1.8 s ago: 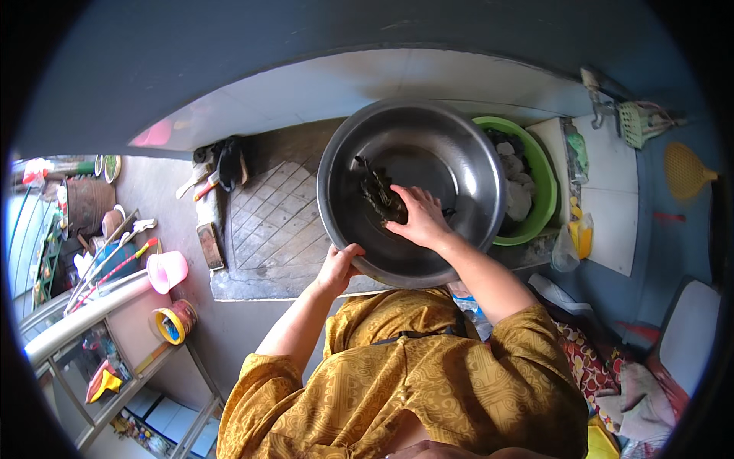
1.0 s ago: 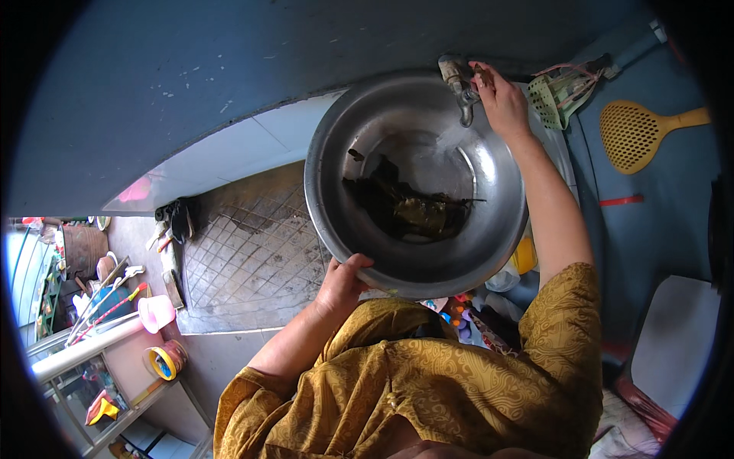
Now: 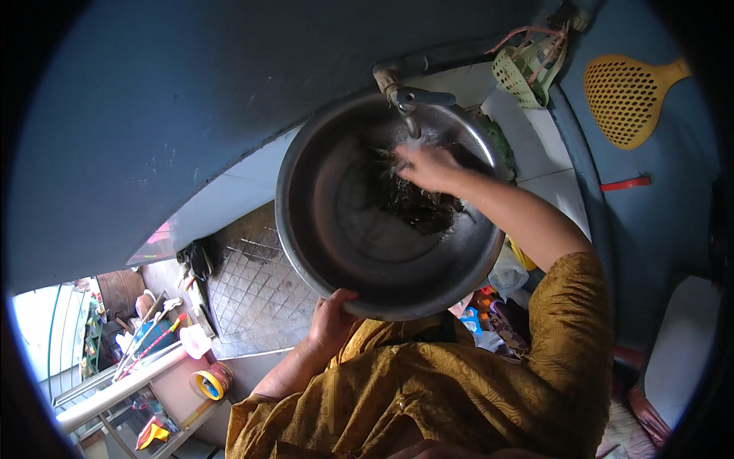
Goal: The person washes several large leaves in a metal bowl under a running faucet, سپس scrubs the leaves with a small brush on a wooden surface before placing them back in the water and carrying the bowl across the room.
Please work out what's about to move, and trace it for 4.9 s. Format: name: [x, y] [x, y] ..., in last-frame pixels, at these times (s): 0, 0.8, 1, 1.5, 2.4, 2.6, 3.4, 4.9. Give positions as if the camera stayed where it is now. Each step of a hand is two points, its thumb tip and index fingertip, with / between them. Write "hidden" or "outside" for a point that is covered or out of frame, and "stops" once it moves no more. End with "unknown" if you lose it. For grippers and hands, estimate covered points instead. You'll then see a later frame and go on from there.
large metal bowl: [392, 204] [393, 203] [402, 201] [397, 202] [401, 200] [398, 201] [392, 203] [314, 246]
large dark green leaf: [422, 201] hidden hidden hidden hidden hidden hidden [318, 223]
left hand: [360, 308]/[355, 294] [364, 292]/[368, 286] [372, 290]/[376, 282] [373, 290]/[376, 283] [376, 285]/[381, 283] [375, 286]/[381, 282] [370, 281]/[374, 273] [281, 283]/[283, 281]
right hand: [405, 160]/[407, 141] [395, 223]/[386, 188] [400, 187]/[399, 149] [406, 203]/[398, 161] [426, 207]/[405, 168] [427, 207]/[414, 174] [460, 128]/[467, 101] [372, 223]/[379, 219]

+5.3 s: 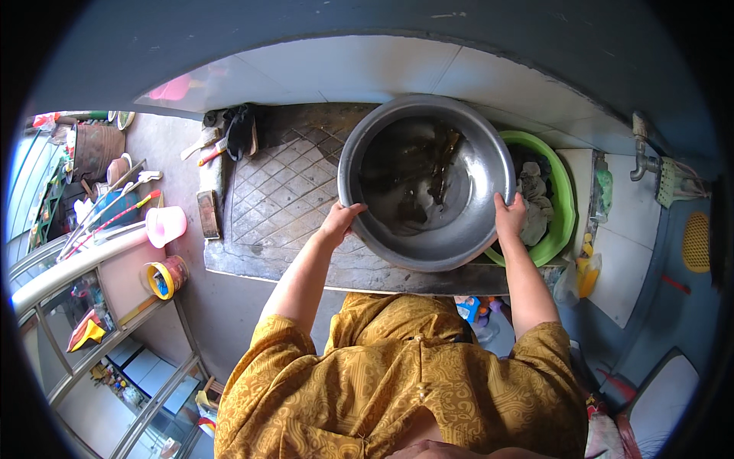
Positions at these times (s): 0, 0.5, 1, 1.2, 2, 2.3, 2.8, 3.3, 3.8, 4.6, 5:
small wooden scrub brush: [253, 138] [253, 138] [253, 138] [252, 128] [259, 203] [291, 208] [465, 182] [444, 174] [295, 222] [277, 207] [280, 201]
large dark green leaf: [444, 161] [444, 161] [443, 181] [442, 189] [305, 190] [296, 178] [319, 186] [287, 188] [303, 185] [296, 184] [287, 194]
left hand: [363, 207]/[362, 206] [314, 171]/[318, 169] [256, 146]/[251, 138] [252, 142]/[245, 138] [258, 219]/[270, 211] [293, 230]/[297, 226] [324, 214]/[315, 209] [299, 219]/[301, 211] [298, 208]/[289, 195] [283, 207]/[282, 199] [288, 228]/[280, 219]
right hand: [497, 193]/[503, 193] [447, 195]/[459, 171] [441, 192]/[446, 184] [449, 190]/[452, 186] [303, 221]/[305, 215] [289, 224]/[327, 194] [465, 174]/[472, 172] [436, 169]/[467, 154] [303, 229]/[312, 198] [283, 209]/[294, 182] [290, 216]/[291, 178]

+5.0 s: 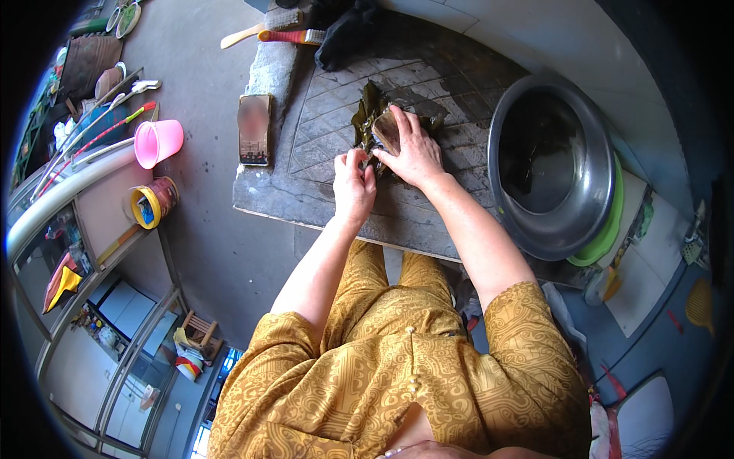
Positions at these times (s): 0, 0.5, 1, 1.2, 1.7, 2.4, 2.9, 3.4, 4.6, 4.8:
small wooden scrub brush: [388, 133] [402, 143] [411, 136] [381, 144] [384, 135] [397, 123] [390, 131] [391, 148] [502, 242] [502, 242]
large dark green leaf: [388, 124] [383, 129] [385, 132] [387, 125] [390, 131] [389, 133] [385, 133] [387, 125] [454, 155] [456, 147]
left hand: [371, 168]/[364, 154] [369, 174]/[363, 158] [380, 176]/[364, 140] [378, 177]/[358, 141] [371, 185]/[359, 138] [357, 185]/[355, 138] [354, 186]/[346, 136] [351, 187]/[343, 137] [427, 199]/[413, 193] [424, 204]/[408, 201]
right hand: [379, 152]/[395, 105] [393, 167]/[410, 114] [404, 151]/[423, 108] [376, 158]/[385, 118] [375, 150]/[373, 124] [376, 142]/[375, 117] [364, 150]/[362, 122] [359, 160]/[354, 133] [543, 233]/[544, 229] [537, 234]/[539, 231]

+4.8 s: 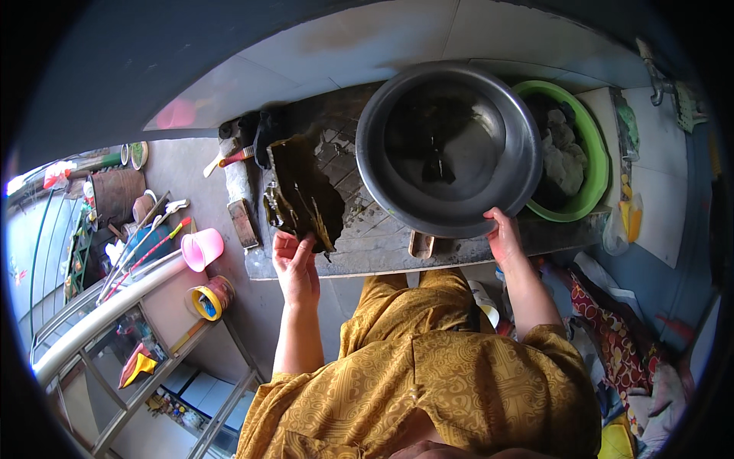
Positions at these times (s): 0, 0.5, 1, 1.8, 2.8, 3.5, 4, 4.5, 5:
large metal bowl: [448, 149] [362, 165] [323, 175] stops
small wooden scrub brush: [422, 242] [422, 242] [422, 242] [495, 212] [447, 205] [467, 195] [483, 225] [481, 236] [458, 239]
large dark green leaf: [303, 193] [300, 202] [297, 205] [433, 195] [448, 220] [451, 215] [449, 211] stops
left hand: [310, 235]/[295, 238] [297, 245]/[283, 245] [289, 234]/[280, 231] [435, 240]/[441, 226] [454, 274]/[456, 257] [449, 281]/[455, 257] [440, 217]/[420, 213] [425, 216]/[428, 211] [463, 272]/[465, 254]
right hand: [487, 213]/[489, 209] [413, 221]/[416, 217] [368, 216]/[371, 207] [487, 203]/[497, 176] [441, 213]/[428, 197] [454, 211]/[443, 195] [475, 217]/[470, 188] [481, 243]/[471, 210] [458, 239]/[440, 224]

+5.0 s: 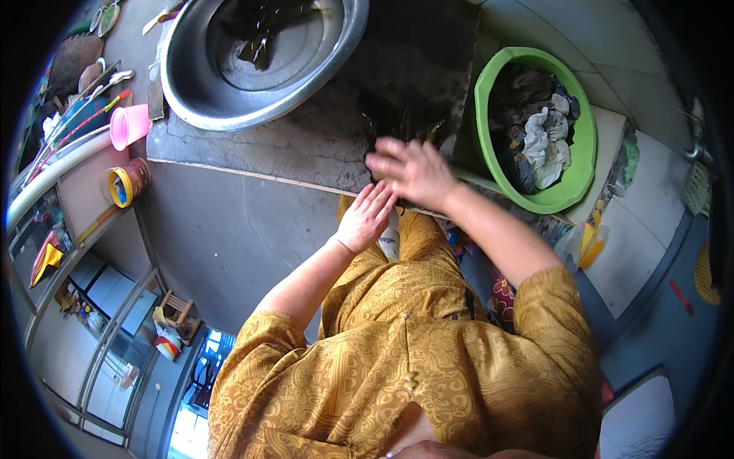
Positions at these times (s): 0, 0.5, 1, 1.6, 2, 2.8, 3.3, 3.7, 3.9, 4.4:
small wooden scrub brush: [393, 164] [481, 110] [362, 163] [352, 172] [372, 147] [375, 155] [351, 177] [376, 161] [353, 185] [366, 156]
large dark green leaf: [401, 135] [421, 141] [403, 134] [399, 135] [396, 141] [386, 143] [384, 145] [390, 145] [390, 147] [391, 135]
left hand: [385, 213]/[395, 193] [404, 153]/[403, 141] [354, 171]/[336, 164] [350, 173]/[347, 170] [347, 173]/[345, 173] [342, 178]/[342, 173] [339, 178]/[339, 174] stops
right hand: [393, 170]/[377, 144] [477, 95]/[491, 72] [354, 172]/[351, 141] [356, 166]/[352, 142] [367, 156]/[360, 135] [364, 172]/[354, 149] [352, 185]/[342, 164] [367, 177]/[357, 155] [354, 194]/[346, 172] [363, 165]/[357, 144]

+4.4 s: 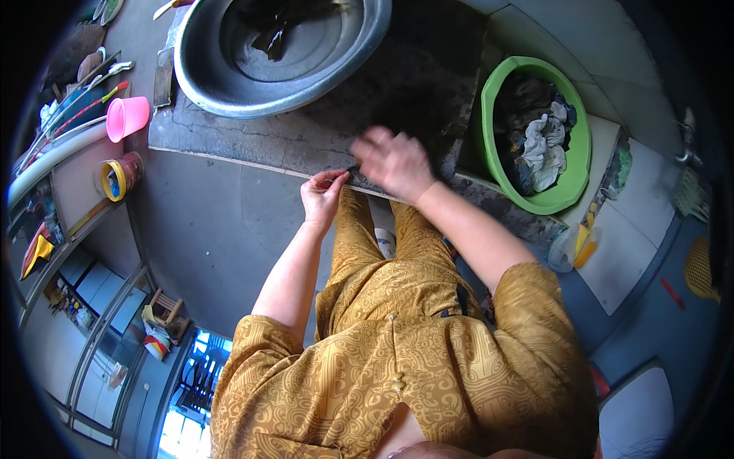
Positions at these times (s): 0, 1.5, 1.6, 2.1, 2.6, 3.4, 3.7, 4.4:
small wooden scrub brush: [376, 153] [410, 82] [388, 109] [447, 66] [453, 66] [451, 66] [445, 83] [399, 132]
large dark green leaf: [407, 132] [406, 130] [399, 135] [406, 105] [328, 35] [305, 43] stops
large dark green leaf: [286, 14] [286, 14] [286, 14] [286, 14] [286, 14] [292, 9] [362, 22] [377, 120]
left hand: [345, 175]/[344, 173] [368, 127]/[360, 128] [366, 129]/[358, 130] [377, 120]/[368, 118] [309, 45]/[302, 44] outside outside [405, 177]/[404, 151]
right hand: [372, 161]/[368, 141] [385, 96]/[382, 76] [373, 126]/[366, 105] [440, 66]/[447, 48] [442, 66]/[450, 48] [442, 66]/[451, 49] [437, 64]/[440, 54] [406, 133]/[402, 110]

